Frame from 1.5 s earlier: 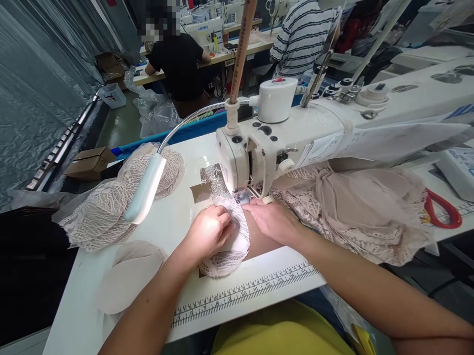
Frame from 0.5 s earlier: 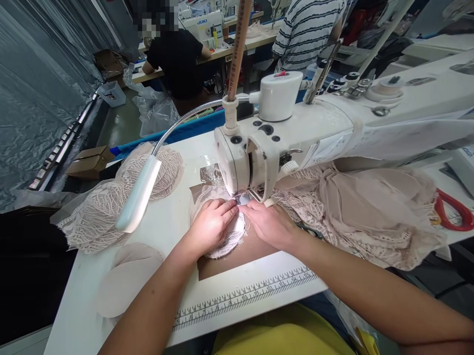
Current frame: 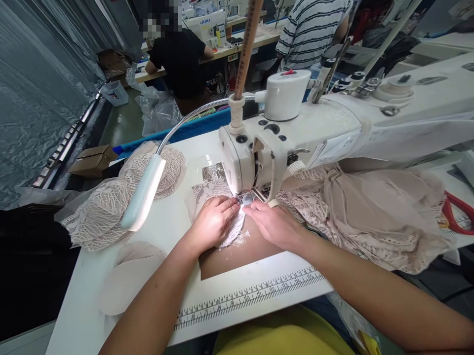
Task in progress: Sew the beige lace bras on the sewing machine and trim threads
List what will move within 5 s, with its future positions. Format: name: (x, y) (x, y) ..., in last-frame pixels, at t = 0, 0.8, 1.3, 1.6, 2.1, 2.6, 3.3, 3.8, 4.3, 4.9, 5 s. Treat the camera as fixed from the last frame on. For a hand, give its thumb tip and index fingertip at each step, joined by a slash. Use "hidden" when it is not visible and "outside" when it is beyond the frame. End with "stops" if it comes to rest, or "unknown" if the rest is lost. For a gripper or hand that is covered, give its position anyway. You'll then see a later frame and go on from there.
beige lace bra cup: (218, 214) (215, 209) (216, 209) (215, 210) (213, 211) (211, 209) (208, 208) stops
left hand: (232, 217)/(243, 207) (236, 227)/(245, 215) (238, 224)/(245, 211) (238, 223)/(243, 210) (237, 224)/(238, 210) (236, 222)/(240, 224) (236, 225)/(239, 219) (239, 230)/(243, 218) (238, 226)/(243, 219) (237, 221)/(244, 215) (235, 218)/(242, 212)
right hand: (254, 215)/(245, 213) (254, 215)/(243, 211) (257, 216)/(244, 210) (256, 216)/(245, 212) (257, 215)/(245, 210) (248, 216)/(243, 211) (251, 219)/(248, 221) (254, 221)/(248, 223) (255, 219)/(249, 221) (253, 217)/(246, 216) (253, 216)/(244, 214)

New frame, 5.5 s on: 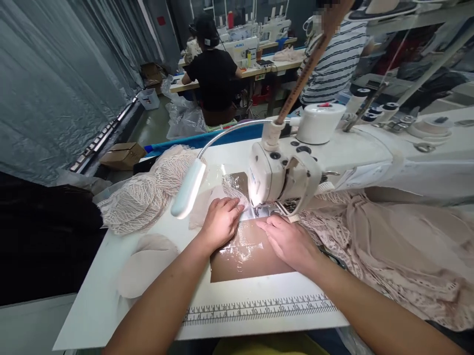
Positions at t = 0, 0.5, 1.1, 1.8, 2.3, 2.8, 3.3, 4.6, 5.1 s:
beige lace bra cup: (217, 205) (202, 206) stops
beige lace bra cup: (145, 266) (145, 266) (177, 291) (248, 252) (250, 258) (247, 254) (243, 247) (238, 245) (237, 239)
left hand: (239, 215)/(246, 207) (220, 213)/(222, 202) (162, 271)/(161, 271) (245, 224)/(248, 223) (256, 236)/(258, 220) (254, 233)/(258, 214) (253, 232)/(260, 225) (248, 232)/(262, 226) (248, 229)/(262, 222)
right hand: (272, 230)/(259, 225) (269, 231)/(257, 224) (269, 231)/(257, 225) (265, 237)/(267, 243) (268, 231)/(262, 226) (268, 227)/(263, 225) (274, 227)/(266, 230) (271, 228)/(260, 226) (270, 227)/(260, 224)

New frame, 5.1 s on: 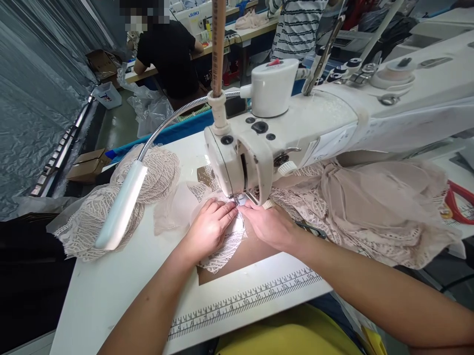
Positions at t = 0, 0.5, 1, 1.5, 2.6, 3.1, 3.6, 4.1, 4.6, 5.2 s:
beige lace bra cup: (221, 234) (219, 224) (215, 218) (214, 214) (214, 213) (214, 211) (211, 210) stops
left hand: (229, 222)/(242, 212) (230, 221)/(240, 209) (232, 226)/(235, 209) (233, 230)/(230, 229) (232, 228)/(241, 215) (234, 225)/(240, 211) (230, 231)/(239, 220) (232, 235)/(242, 228) (233, 234)/(242, 224) (235, 223)/(239, 210)
right hand: (250, 214)/(242, 213) (251, 215)/(243, 217) (252, 214)/(239, 212) (252, 221)/(241, 222) (254, 226)/(242, 227) (253, 219)/(243, 218) (255, 223)/(243, 225) (253, 229)/(245, 232) (251, 229)/(248, 231) (255, 225)/(252, 229)

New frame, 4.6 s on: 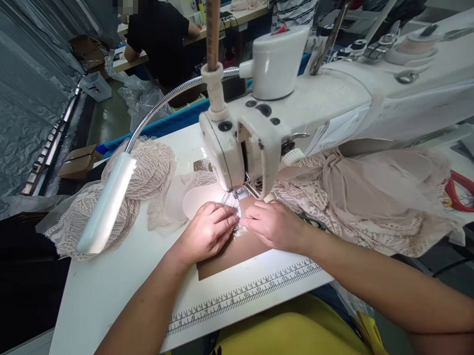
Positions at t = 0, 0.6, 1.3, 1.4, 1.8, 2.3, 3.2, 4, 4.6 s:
beige lace bra cup: (208, 204) (209, 202) (202, 195) (201, 195) (201, 197) (223, 220) (222, 221) (214, 211) (201, 199)
left hand: (232, 228)/(242, 218) (234, 217)/(238, 204) (227, 210)/(234, 201) (226, 209)/(232, 201) (226, 213)/(225, 199) (237, 224)/(240, 211) (236, 221)/(239, 207) (228, 214)/(236, 203) (219, 205)/(222, 192)
right hand: (251, 223)/(247, 225) (254, 219)/(251, 223) (252, 207)/(241, 204) (253, 207)/(239, 204) (254, 206)/(241, 204) (253, 208)/(244, 207) (257, 221)/(251, 224) (253, 215)/(242, 212) (250, 212)/(238, 206)

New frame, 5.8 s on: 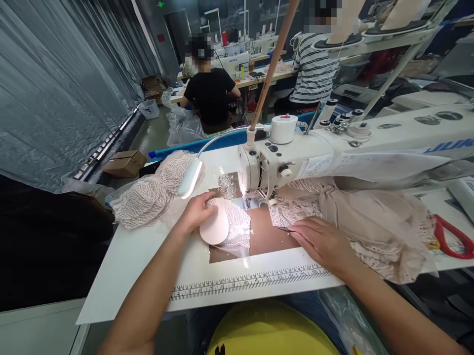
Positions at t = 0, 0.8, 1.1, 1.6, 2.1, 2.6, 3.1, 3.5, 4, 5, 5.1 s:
beige lace bra cup: (223, 225) (235, 259) (233, 258) (235, 257) (235, 258) (236, 260) (242, 260) (247, 264) (244, 269) (245, 264) (245, 264)
dark thread snips: (293, 233) (250, 220) (253, 217) (250, 226) (251, 226) (247, 225) (253, 224) (250, 229) (252, 234) (247, 231) (249, 226)
left hand: (217, 206)/(216, 193) (240, 235)/(239, 237) (237, 231)/(237, 234) (238, 231)/(240, 235) (238, 232)/(236, 239) (240, 234)/(236, 241) (229, 240)/(235, 229) (232, 237)/(234, 220) (229, 238)/(229, 237) (238, 236)/(239, 240) (236, 237)/(238, 239)
right hand: (295, 231)/(289, 231) (240, 222)/(254, 231) (251, 217)/(242, 216) (245, 231)/(239, 229) (245, 232)/(238, 229) (241, 227)/(238, 228) (247, 231)/(248, 234) (243, 234)/(245, 237) (244, 242)/(247, 244) (242, 233)/(236, 234) (244, 228)/(239, 228)

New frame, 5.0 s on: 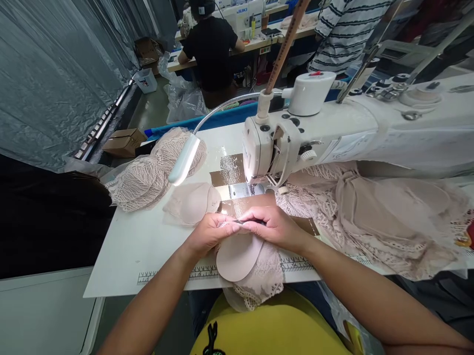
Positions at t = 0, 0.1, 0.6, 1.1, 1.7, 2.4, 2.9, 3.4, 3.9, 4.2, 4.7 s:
beige lace bra cup: (193, 203) (193, 203) (201, 218) (210, 241) (210, 240) (219, 244) (216, 238) (219, 242) (219, 248) (219, 248) (213, 251)
beige lace bra cup: (247, 259) (247, 260) (253, 257) (277, 262) stops
dark thread snips: (251, 222) (253, 217) (246, 251) (240, 210) (240, 210) (245, 203) (244, 209) (241, 212) (240, 216) (245, 207) (292, 232)
left hand: (240, 226)/(241, 229) (238, 227)/(239, 228) (210, 203)/(210, 193) (222, 209)/(223, 208) (218, 215)/(221, 202) (233, 221)/(230, 223) (228, 213)/(232, 214) (232, 216)/(228, 224) (235, 221)/(219, 228) (226, 207)/(232, 218) (208, 203)/(222, 206)
right hand: (245, 224)/(238, 224) (247, 218)/(241, 217) (254, 246)/(251, 252) (231, 219)/(231, 212) (232, 218)/(235, 219) (236, 205)/(236, 209) (237, 214)/(234, 209) (234, 216)/(231, 213) (234, 218)/(231, 216) (243, 211)/(241, 208) (283, 234)/(291, 237)

